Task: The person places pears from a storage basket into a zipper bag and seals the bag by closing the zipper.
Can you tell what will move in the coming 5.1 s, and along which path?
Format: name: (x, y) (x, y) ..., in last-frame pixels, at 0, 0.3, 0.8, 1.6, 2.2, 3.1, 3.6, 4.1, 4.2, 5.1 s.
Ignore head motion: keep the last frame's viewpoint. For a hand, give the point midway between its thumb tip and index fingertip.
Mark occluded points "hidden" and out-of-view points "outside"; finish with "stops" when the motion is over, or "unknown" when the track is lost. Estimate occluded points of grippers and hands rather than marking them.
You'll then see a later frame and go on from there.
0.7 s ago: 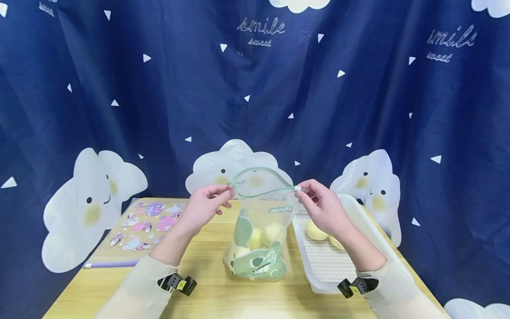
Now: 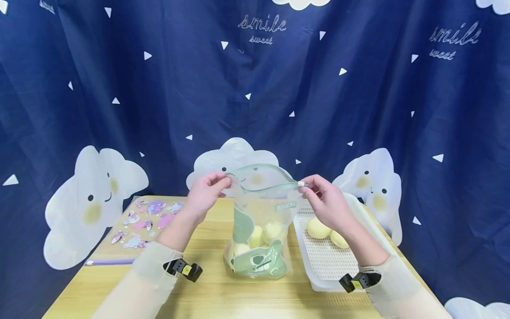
left hand: (229, 179) (212, 176) (214, 190) (212, 180) (204, 190) (284, 184) (302, 192) (286, 191) (283, 190) (223, 182)
right hand: (301, 188) (313, 179) (307, 189) (311, 197) (311, 198) (307, 198) (305, 198) (310, 199) stops

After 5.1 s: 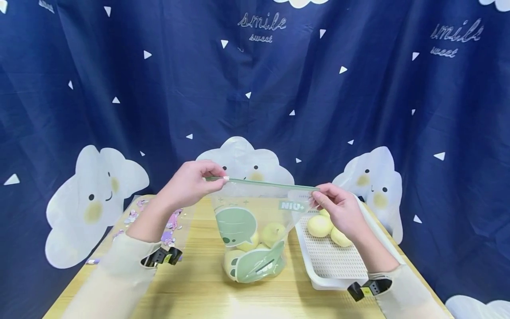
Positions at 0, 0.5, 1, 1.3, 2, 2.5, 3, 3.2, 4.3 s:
green dinosaur zipper bag with pears: (257, 229) (257, 229) (256, 229) (255, 227) (257, 221) (253, 224) (252, 223) (253, 215) (255, 185)
left hand: (223, 182) (212, 180) (210, 184) (217, 207) (215, 195) (213, 201) (216, 207) (218, 195) (223, 174)
right hand: (313, 196) (314, 196) (312, 195) (309, 194) (304, 197) (295, 205) (288, 212) (292, 198) (285, 177)

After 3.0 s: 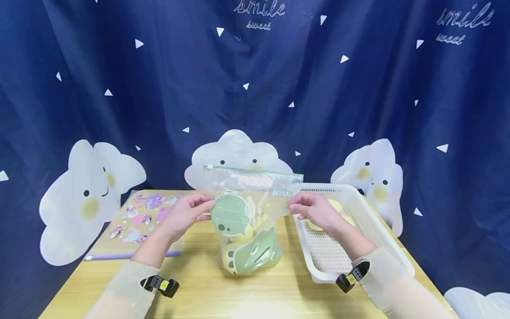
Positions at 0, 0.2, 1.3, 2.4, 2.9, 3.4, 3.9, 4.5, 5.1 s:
green dinosaur zipper bag with pears: (251, 220) (252, 210) (253, 175) stops
purple cartoon zipper bag: (137, 222) (137, 222) (137, 222) (137, 222) (137, 222) (137, 222) (152, 221) (171, 260) (218, 245)
left hand: (214, 202) (216, 191) (220, 169) (210, 170) (186, 205) (156, 255) (161, 251) (203, 226) (238, 196)
right hand: (288, 207) (291, 193) (284, 171) (283, 170) (287, 200) (289, 220) (290, 218) (290, 216) (270, 219)

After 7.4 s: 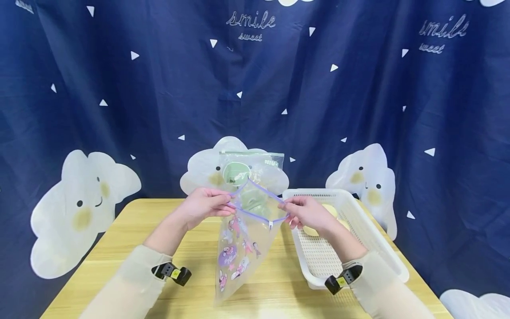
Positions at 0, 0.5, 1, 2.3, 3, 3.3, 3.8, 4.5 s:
yellow pear: (312, 230) (312, 230) (312, 230) hidden (308, 218) (309, 208) (303, 192) (279, 186)
right hand: (280, 209) (301, 194) (308, 199) unknown

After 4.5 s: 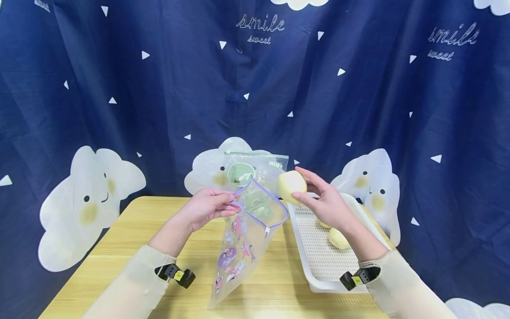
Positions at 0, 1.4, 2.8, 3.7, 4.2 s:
yellow pear: (292, 186) (236, 251) (226, 241) stops
left hand: (234, 199) (233, 187) (226, 190) stops
right hand: (294, 183) (277, 179) (329, 216) (336, 235) unknown

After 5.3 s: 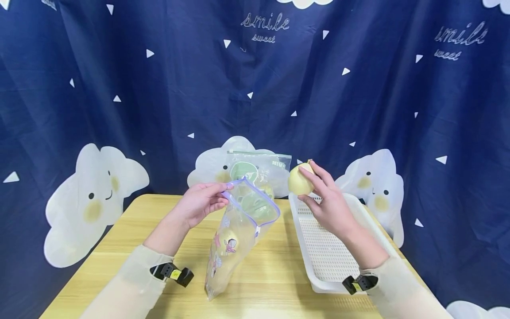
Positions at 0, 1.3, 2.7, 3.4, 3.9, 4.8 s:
yellow pear: (301, 180) (237, 241) (231, 255) stops
yellow pear: (329, 218) (329, 218) (329, 218) (327, 217) (327, 216) (333, 200)
right hand: (300, 184) (255, 211) (323, 193) (325, 214) (324, 216) (330, 199)

